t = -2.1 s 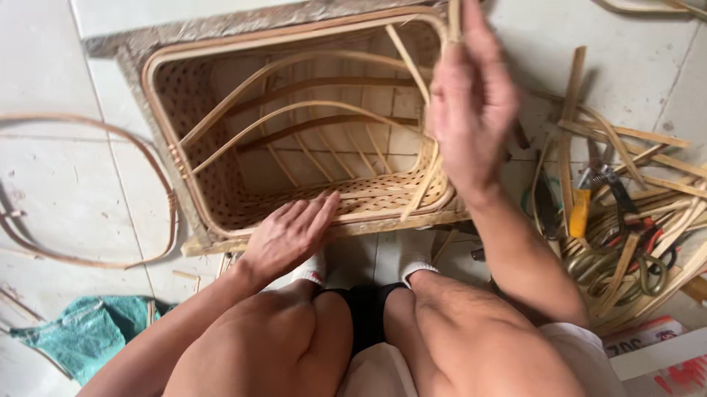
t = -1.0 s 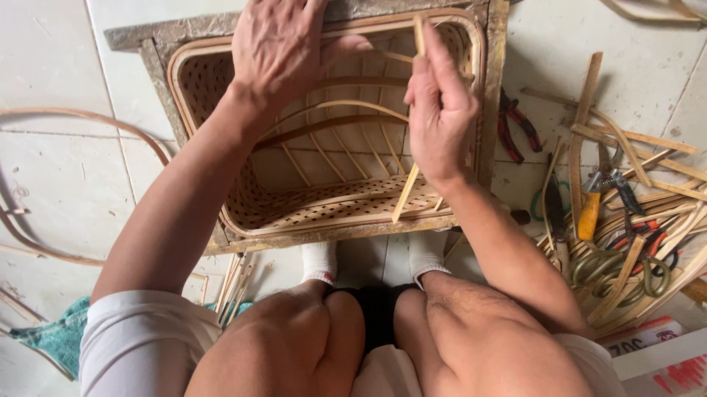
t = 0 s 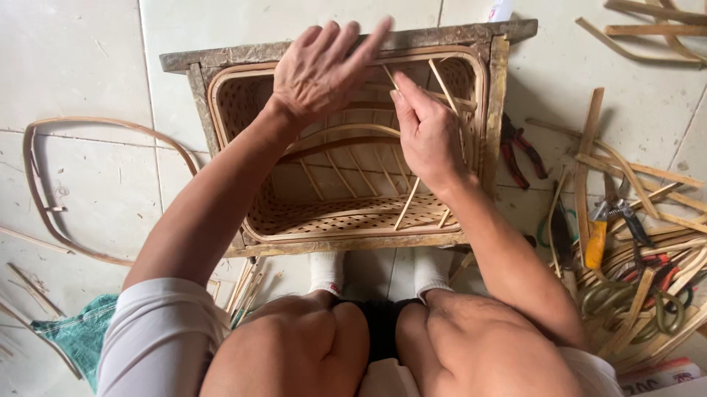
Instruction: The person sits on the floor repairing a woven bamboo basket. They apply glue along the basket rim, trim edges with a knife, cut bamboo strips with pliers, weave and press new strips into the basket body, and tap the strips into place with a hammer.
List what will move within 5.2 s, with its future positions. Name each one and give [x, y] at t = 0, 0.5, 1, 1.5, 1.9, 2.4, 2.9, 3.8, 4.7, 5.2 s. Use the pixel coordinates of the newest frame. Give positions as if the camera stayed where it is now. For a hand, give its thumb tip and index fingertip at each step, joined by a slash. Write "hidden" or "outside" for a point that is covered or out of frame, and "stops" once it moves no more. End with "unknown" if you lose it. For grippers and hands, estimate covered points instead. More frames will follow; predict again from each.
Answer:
thin pale bamboo strip: [418, 154] [416, 123] stops
flat pale bamboo strip: [661, 173] [661, 173] [620, 169] [617, 193] [393, 158] [391, 137] [368, 131] [407, 133] stops
curved tan bamboo strip: hidden hidden hidden hidden hidden hidden hidden hidden [634, 8] [546, 141]
left hand: [359, 63]/[375, 15] [318, 69]/outside [270, 253]/[279, 202] [342, 250]/[346, 215] [363, 248]/[361, 221] [344, 106]/[356, 70] [312, 72]/[336, 55] [276, 261]/[275, 228] [278, 269]/[275, 233] [307, 255]/[307, 224]
right hand: [391, 94]/[391, 68] [413, 134]/[424, 102] [645, 166]/[667, 172] outside [391, 57]/[380, 31] [384, 93]/[382, 67] [323, 103]/[324, 77] [607, 78]/[604, 77] [625, 10]/[626, 11] [599, 39]/[597, 4]

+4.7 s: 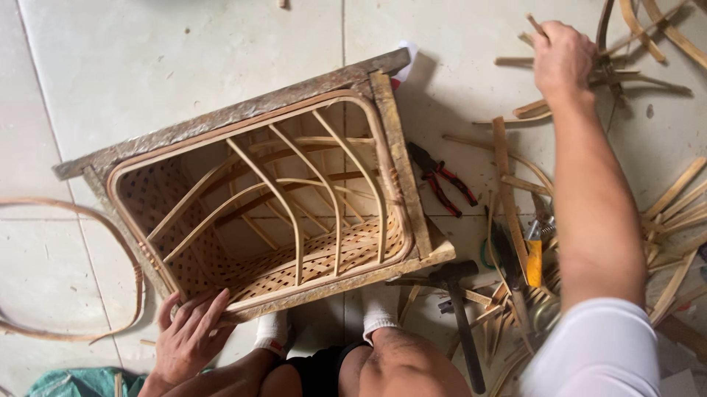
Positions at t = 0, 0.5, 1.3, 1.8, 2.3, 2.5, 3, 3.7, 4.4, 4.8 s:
curved tan bamboo strip: [541, 31] [439, 194] [257, 209] [269, 212] [267, 207] [262, 213] [274, 208] [238, 222] stops
dark metal hammer: [463, 320] [463, 320] [463, 320] [463, 320] [463, 320] [463, 320] [463, 320] [463, 320] [440, 308] [240, 376]
left hand: [232, 322]/[221, 288] [258, 306]/[250, 277] [281, 287]/[275, 268] [276, 292]/[277, 273] [233, 122]/[233, 94] [225, 135]/[237, 109] [225, 131]/[238, 107] [242, 301]/[241, 278] [262, 291]/[272, 274] [261, 287]/[277, 267]
right hand: [538, 30]/[539, 30] [478, 88]/[469, 57] [255, 149]/[243, 119] [273, 143]/[266, 117] [256, 149]/[250, 120] [245, 154]/[243, 124] [253, 155]/[252, 124] [472, 265]/[484, 253] [472, 289]/[470, 264] [349, 299]/[324, 272]

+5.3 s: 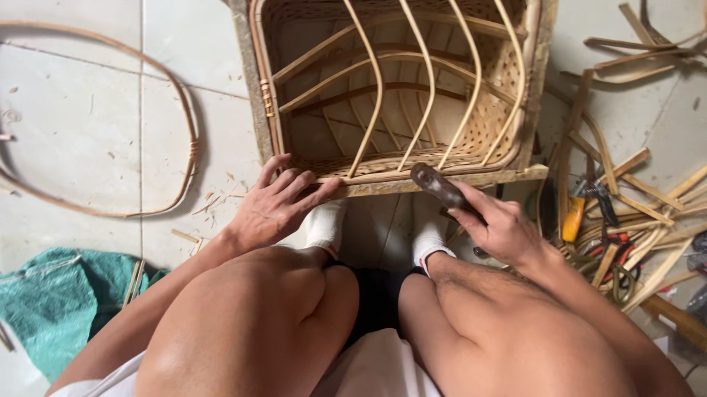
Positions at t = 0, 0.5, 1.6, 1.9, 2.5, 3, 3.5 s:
dark metal hammer: [455, 201] [532, 201] [320, 186] [310, 92] [436, 28] outside outside
left hand: [302, 200]/[338, 176] [284, 203]/[325, 177] [254, 142]/[267, 122] [256, 140]/[267, 120] [227, 51]/[226, 34] outside outside
right hand: [462, 215]/[467, 185] [525, 210]/[526, 203] [345, 201]/[322, 164] [330, 105]/[308, 78] [439, 35]/outside [364, 18]/outside [490, 21]/outside

